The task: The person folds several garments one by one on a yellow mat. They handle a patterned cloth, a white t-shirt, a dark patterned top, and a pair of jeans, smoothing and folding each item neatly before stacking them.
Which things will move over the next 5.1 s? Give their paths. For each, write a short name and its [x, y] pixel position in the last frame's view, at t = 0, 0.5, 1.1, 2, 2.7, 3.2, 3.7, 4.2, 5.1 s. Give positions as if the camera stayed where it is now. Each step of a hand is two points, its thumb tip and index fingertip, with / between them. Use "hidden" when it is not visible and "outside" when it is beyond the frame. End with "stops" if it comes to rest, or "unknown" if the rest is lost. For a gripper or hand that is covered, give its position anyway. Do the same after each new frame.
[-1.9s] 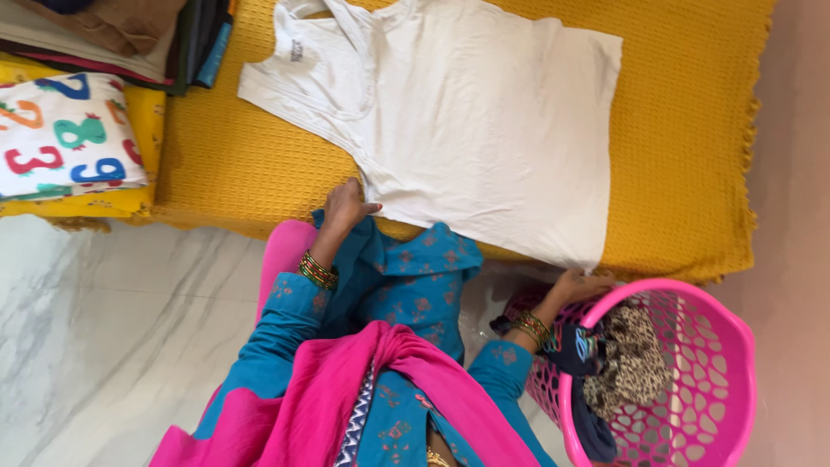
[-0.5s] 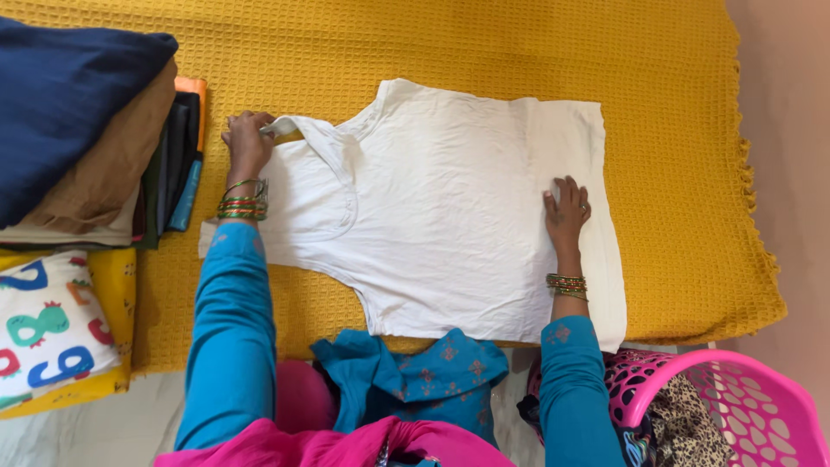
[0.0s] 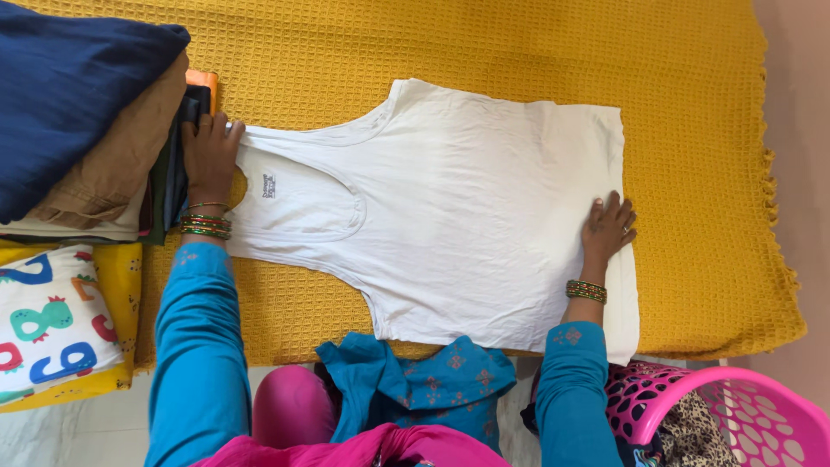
white tank top: [447, 214] [437, 205] [430, 216] [437, 216] [445, 226] [413, 198] [421, 189] [432, 204] [419, 234]
left hand: [232, 133]/[232, 136] [231, 131]/[230, 131] [362, 83]/[354, 70] [398, 239]/[398, 218] [375, 325]/[380, 319] [370, 231]/[362, 231] [372, 224]/[359, 216] [318, 285]/[317, 271] [191, 289]/[178, 271]
right hand: [597, 200]/[616, 191] [614, 168]/[620, 173] [579, 132]/[588, 128] [554, 225]/[568, 207] [601, 323]/[624, 333] [627, 250]/[625, 247] [625, 228]/[631, 226] [607, 274]/[626, 290] [621, 298]/[636, 302]

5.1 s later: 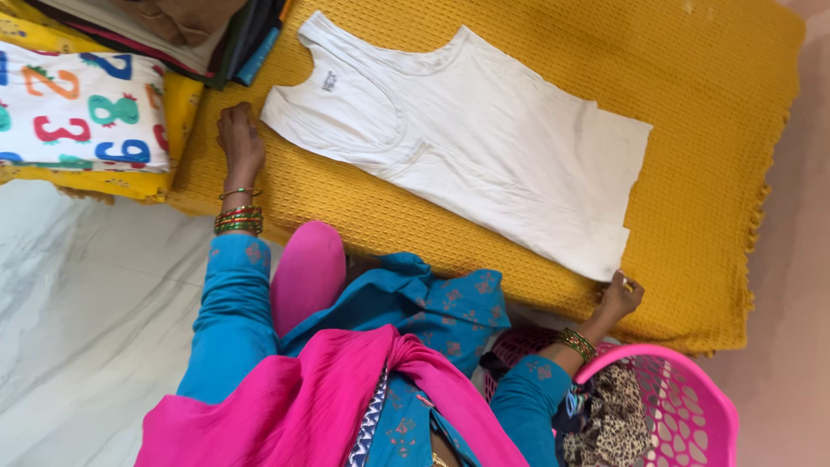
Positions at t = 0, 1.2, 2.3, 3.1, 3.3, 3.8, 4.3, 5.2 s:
white tank top: [473, 143] [466, 171] [444, 183] [455, 198] [452, 196] [448, 189] [445, 197] [488, 205]
left hand: [259, 123]/[255, 102] [312, 96]/[301, 81] [408, 142]/[425, 143] [432, 177]/[434, 146] [429, 177]/[431, 140] [280, 122]/[261, 108] [276, 82]/[257, 78] [504, 215]/[512, 209]
right hand: [622, 261]/[633, 270] [621, 255]/[642, 244] [622, 246]/[625, 238] [575, 246]/[593, 237] [590, 247]/[608, 242] [592, 236]/[618, 235] [453, 226]/[467, 208] [521, 202]/[506, 192]

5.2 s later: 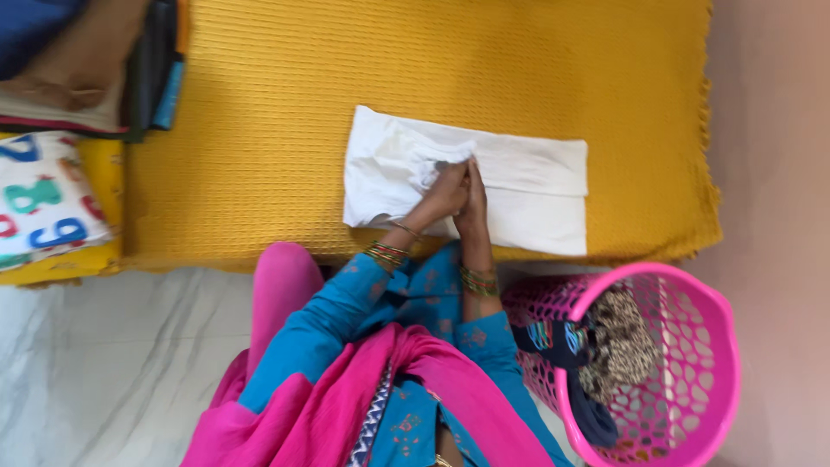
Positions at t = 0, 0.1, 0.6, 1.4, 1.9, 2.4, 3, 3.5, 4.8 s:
white tank top: [447, 175] [455, 179] [490, 190] [487, 186] [490, 192] [515, 212] [470, 224] [517, 42] [435, 144]
left hand: [465, 180]/[471, 172] [464, 182]/[474, 171] [406, 181]/[392, 177] [407, 191]/[390, 181] [403, 198]/[403, 167] [431, 150]/[436, 143] [425, 94]/[406, 75] unknown
right hand: [477, 162]/[461, 158] [488, 165]/[478, 162] [569, 178]/[570, 181] [562, 185]/[589, 180] [427, 212]/[426, 190] [575, 228]/[582, 219] [668, 249]/[672, 251] [658, 36]/[672, 32] [509, 123]/[522, 124]

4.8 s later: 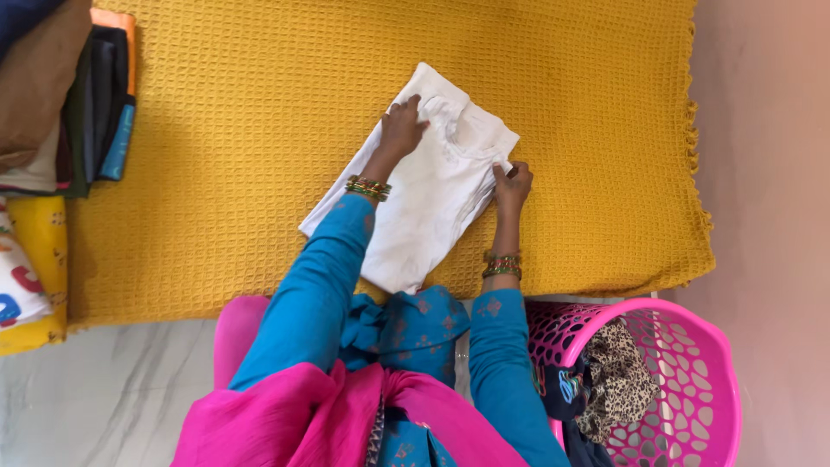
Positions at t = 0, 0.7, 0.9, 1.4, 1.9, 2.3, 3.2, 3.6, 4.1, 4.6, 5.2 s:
white tank top: [418, 182] [415, 196] [412, 193] [407, 182] [405, 178] [424, 174] [431, 188] [433, 184] [400, 210] [189, 231] outside
left hand: [426, 125]/[418, 100] [422, 129]/[416, 102] [418, 128]/[414, 94] [454, 205]/[455, 171] [450, 223]/[467, 196] [421, 190]/[433, 178] [383, 213]/[369, 214] [393, 192]/[368, 192] [330, 241]/[328, 214] outside outside
right hand: [495, 162]/[509, 163] [494, 155]/[507, 147] [463, 194]/[472, 179] [396, 293]/[394, 282] [418, 287]/[401, 261] [441, 241]/[427, 230] [479, 198]/[499, 181] [464, 198]/[492, 190] [416, 235]/[421, 217] [148, 318]/[148, 280] [77, 319]/[89, 278]

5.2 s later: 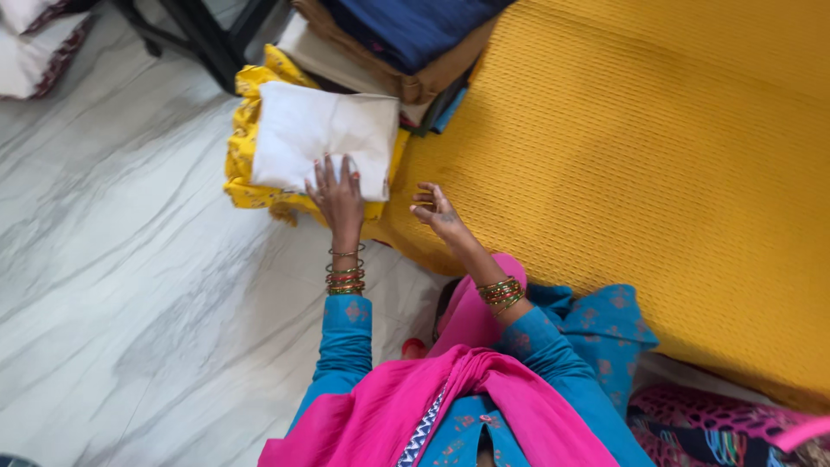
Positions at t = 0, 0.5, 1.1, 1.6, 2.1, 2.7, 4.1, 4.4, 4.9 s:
white tank top: [324, 139] [356, 137] stops
navy patterned long-sleeve top: [713, 448] [713, 448] [713, 448] [713, 448] outside outside [609, 266] [641, 263] [604, 252]
left hand: [357, 171]/[348, 154] [569, 216]/[576, 199] [740, 420]/[761, 401] [733, 447]/[752, 428] [697, 436]/[708, 423] [707, 439]/[718, 429] [594, 263]/[596, 251] [573, 205]/[574, 196] [532, 214]/[528, 205]
right hand: [413, 205]/[420, 184] [562, 222]/[568, 202] [736, 420]/[743, 401] outside outside outside [782, 383]/[791, 357] outside [763, 347]/[774, 331]

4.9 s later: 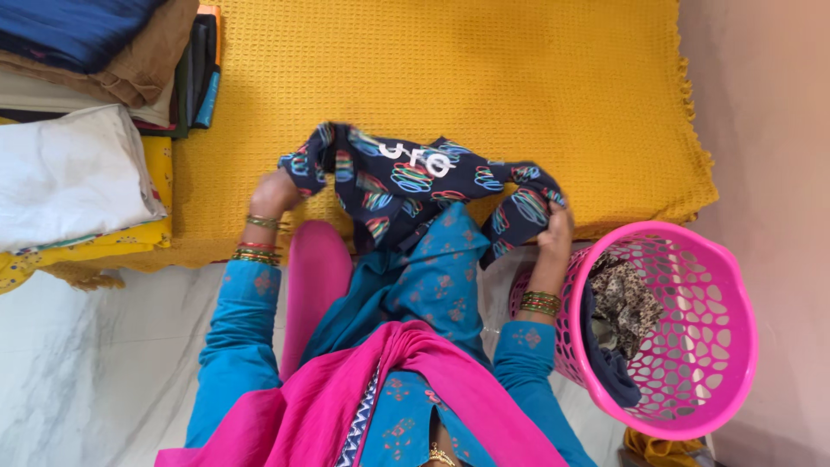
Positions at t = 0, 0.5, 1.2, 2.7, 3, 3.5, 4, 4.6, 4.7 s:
navy patterned long-sleeve top: [409, 182] [430, 163] [490, 113] [429, 109] [412, 115] [408, 115] [412, 120] [429, 147] [429, 148]
left hand: [310, 181]/[305, 173] [297, 71]/[291, 55] [345, 60]/[340, 38] [382, 148]/[370, 143] [317, 156]/[309, 161] [373, 195]/[360, 183] [354, 200]/[357, 185] [339, 227]/[346, 202] [351, 221]/[359, 196]
right hand: [550, 199]/[553, 182] [593, 154]/[582, 139] [598, 193]/[606, 170] [378, 201]/[372, 195] [377, 199]/[373, 194] [495, 160]/[509, 153] [509, 166]/[524, 159] [545, 199]/[560, 190] [545, 202]/[561, 193]

